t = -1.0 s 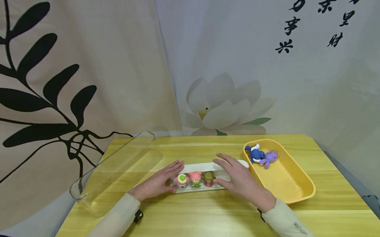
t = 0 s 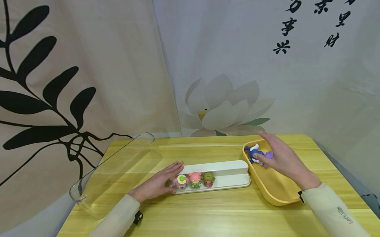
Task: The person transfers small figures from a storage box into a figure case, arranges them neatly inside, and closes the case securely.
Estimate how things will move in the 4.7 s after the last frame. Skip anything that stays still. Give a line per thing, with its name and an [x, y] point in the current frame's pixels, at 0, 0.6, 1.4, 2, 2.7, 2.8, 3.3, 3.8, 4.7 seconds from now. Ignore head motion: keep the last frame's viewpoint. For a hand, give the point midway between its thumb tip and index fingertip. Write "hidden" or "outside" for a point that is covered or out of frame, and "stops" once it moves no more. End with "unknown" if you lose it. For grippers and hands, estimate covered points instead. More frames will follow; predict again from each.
blue Stitch figure: [255, 155] [255, 155] [255, 154] [255, 154] [256, 154] [256, 154] [256, 153] [258, 149] [255, 145]
right hand: [253, 145] [260, 143] [248, 151] [248, 153] [248, 155] [249, 155] [249, 154] [252, 149] [251, 146]

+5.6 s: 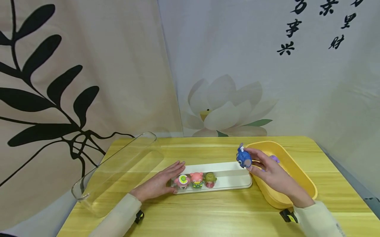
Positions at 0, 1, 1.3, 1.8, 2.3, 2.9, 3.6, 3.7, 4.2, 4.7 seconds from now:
blue Stitch figure: [243, 158] [228, 176] [226, 180] [226, 183] [228, 184] [227, 191] [226, 190] [226, 189] [230, 186] [229, 177]
right hand: [241, 158] [227, 174] [224, 177] [224, 178] [228, 176] [228, 183] [220, 189] [220, 190] [224, 185] [225, 177]

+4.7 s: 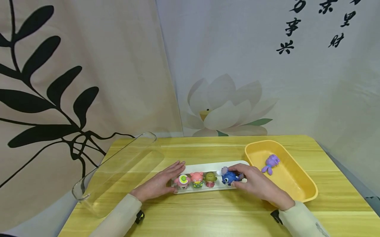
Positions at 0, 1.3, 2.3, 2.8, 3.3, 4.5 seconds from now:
right hand: [226, 177] [225, 175] [229, 169] [250, 160] [269, 155] [264, 144]

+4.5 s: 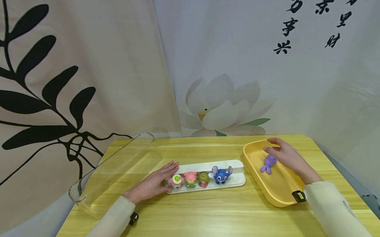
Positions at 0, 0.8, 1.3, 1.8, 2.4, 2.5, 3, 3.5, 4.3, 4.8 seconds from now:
purple rabbit figure: [270, 163] [271, 163] [262, 163] [255, 159] [256, 159] [257, 159] [256, 160] [255, 162] [263, 155] [265, 152]
right hand: [261, 143] [264, 149] [258, 154] [252, 155] [247, 159] [248, 160] [248, 162] [248, 163] [254, 155] [257, 152]

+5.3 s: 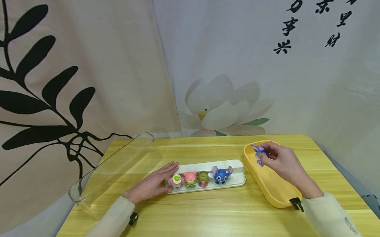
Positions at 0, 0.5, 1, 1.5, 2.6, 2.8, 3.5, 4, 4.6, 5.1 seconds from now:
purple rabbit figure: [261, 155] [252, 160] [241, 169] [236, 175] stops
right hand: [255, 153] [249, 157] [239, 165] [234, 171] [233, 168] [233, 168] [234, 167] [240, 162] stops

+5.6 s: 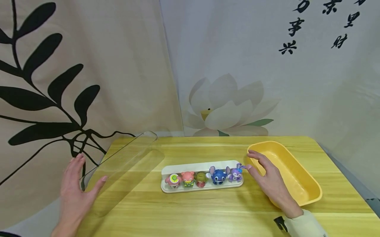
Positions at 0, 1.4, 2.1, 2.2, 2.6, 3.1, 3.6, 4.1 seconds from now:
clear plastic case cover: [119, 172] [119, 171] [136, 146] [141, 145] [166, 141] [189, 143] [202, 147] [204, 154]
left hand: [94, 166] [90, 179] [103, 160] [106, 157] [127, 151] [149, 147] [160, 147] [165, 149]
right hand: [243, 160] [241, 155] [236, 150] [235, 149] [236, 141] [238, 135] [243, 136] [243, 145]

